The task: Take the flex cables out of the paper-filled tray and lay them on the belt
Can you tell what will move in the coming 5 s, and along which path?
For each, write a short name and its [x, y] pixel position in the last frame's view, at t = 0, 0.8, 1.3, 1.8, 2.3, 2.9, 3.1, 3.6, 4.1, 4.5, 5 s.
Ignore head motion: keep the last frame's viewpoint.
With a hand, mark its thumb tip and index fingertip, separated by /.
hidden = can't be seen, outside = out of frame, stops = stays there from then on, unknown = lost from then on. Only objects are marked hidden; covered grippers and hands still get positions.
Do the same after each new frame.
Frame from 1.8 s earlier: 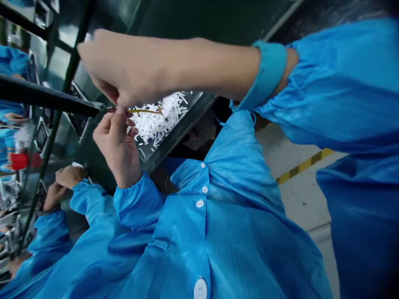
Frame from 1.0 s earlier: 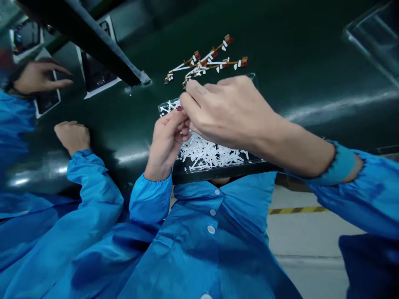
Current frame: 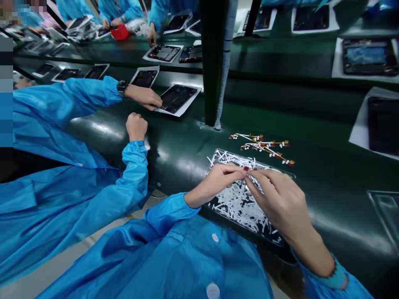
orange flex cable: [248, 170] [240, 181] [239, 170] [241, 173] [230, 177] [182, 147] [165, 149] [161, 151] hidden hidden hidden
orange flex cable: hidden hidden hidden hidden hidden hidden hidden hidden [244, 138] [241, 138] [238, 132]
left hand: [248, 172]/[251, 177] [239, 181]/[243, 184] [237, 173]/[237, 179] [237, 175]/[237, 182] [220, 167]/[218, 173] [174, 150]/[173, 153] [160, 152]/[157, 151] [207, 158]/[209, 152] [218, 160]/[222, 159] [216, 160]/[220, 160] [227, 142]/[229, 139]
right hand: [246, 181]/[244, 173] [243, 183]/[242, 185] [251, 180]/[250, 181] [259, 176]/[258, 178] [234, 190]/[234, 188] [246, 175]/[244, 161] [275, 167]/[277, 162] [257, 137]/[259, 136] [243, 138]/[242, 135] [235, 140]/[235, 139] [243, 130]/[242, 131]

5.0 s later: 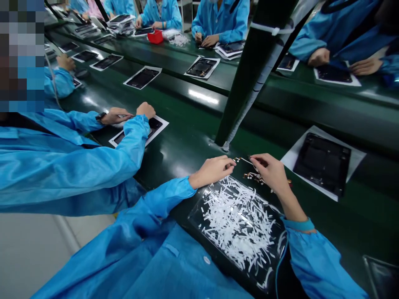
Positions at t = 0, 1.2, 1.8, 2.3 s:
orange flex cable: [246, 160] [252, 159] [259, 161] [274, 160]
right hand: [251, 159]/[249, 160] [262, 173]/[264, 171] [265, 175]/[264, 171] [272, 171]/[273, 163]

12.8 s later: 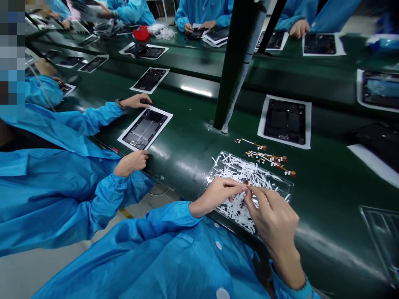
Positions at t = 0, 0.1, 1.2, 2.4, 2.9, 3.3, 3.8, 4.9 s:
orange flex cable: [247, 184] [246, 183] [186, 151] [179, 138] [179, 138] [179, 138] hidden hidden
orange flex cable: [251, 143] [251, 143] [251, 143] [240, 177] [249, 196] [252, 191] [252, 189] [252, 193]
left hand: [248, 188]/[249, 190] [246, 188]/[248, 190] [178, 145]/[178, 147] [244, 178]/[247, 176] [254, 199]/[259, 200] [256, 196]/[259, 193] [251, 190]/[253, 186] [250, 187]/[253, 180]
right hand: [247, 192]/[249, 188] [247, 192]/[248, 188] [257, 190]/[261, 194] [254, 183]/[244, 178] [273, 210]/[262, 206] [262, 203]/[257, 200] [256, 189]/[252, 189] [257, 201]/[255, 199]

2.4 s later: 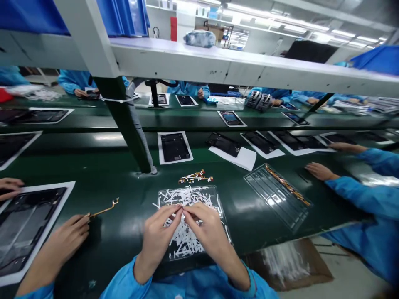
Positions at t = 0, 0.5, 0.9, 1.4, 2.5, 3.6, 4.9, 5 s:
orange flex cable: [183, 208] [198, 220] [198, 213] [196, 211] [197, 215] [203, 218] [194, 209] [193, 208]
left hand: [180, 212]/[182, 209] [197, 221]/[200, 220] [197, 219]/[198, 214] [191, 216]/[191, 211] [189, 214]/[188, 207] [202, 221]/[203, 219] [192, 210]/[196, 213] [193, 210]/[197, 219]
right hand: [186, 213]/[179, 213] [208, 223]/[202, 224] [202, 221]/[200, 219] [193, 214]/[193, 214] [199, 221]/[199, 220] [204, 223]/[196, 205] [198, 220]/[198, 218] [199, 217]/[196, 210]

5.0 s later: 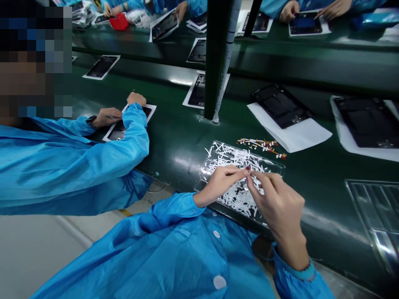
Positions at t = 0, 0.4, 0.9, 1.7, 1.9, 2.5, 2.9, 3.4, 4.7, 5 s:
orange flex cable: [249, 170] [247, 173] [186, 143] [174, 137] stops
orange flex cable: hidden hidden hidden [265, 147] [283, 146] [246, 166] [247, 168] [247, 168] [245, 173] [245, 161]
left hand: [250, 171]/[248, 182] [247, 174]/[249, 179] [175, 134]/[177, 139] [179, 147]/[183, 145] [217, 158]/[220, 158] [246, 168]/[246, 165] [238, 169]/[236, 164] [236, 168]/[240, 163] [248, 170]/[239, 167] [236, 161]/[242, 159]
right hand: [252, 181]/[252, 174] [253, 174]/[253, 174] [264, 159]/[265, 160] [266, 146]/[268, 149] [283, 149]/[282, 149] [252, 173]/[246, 171] [254, 174]/[250, 172] [249, 173]/[245, 174] [245, 180]/[244, 179] [252, 183]/[249, 182]

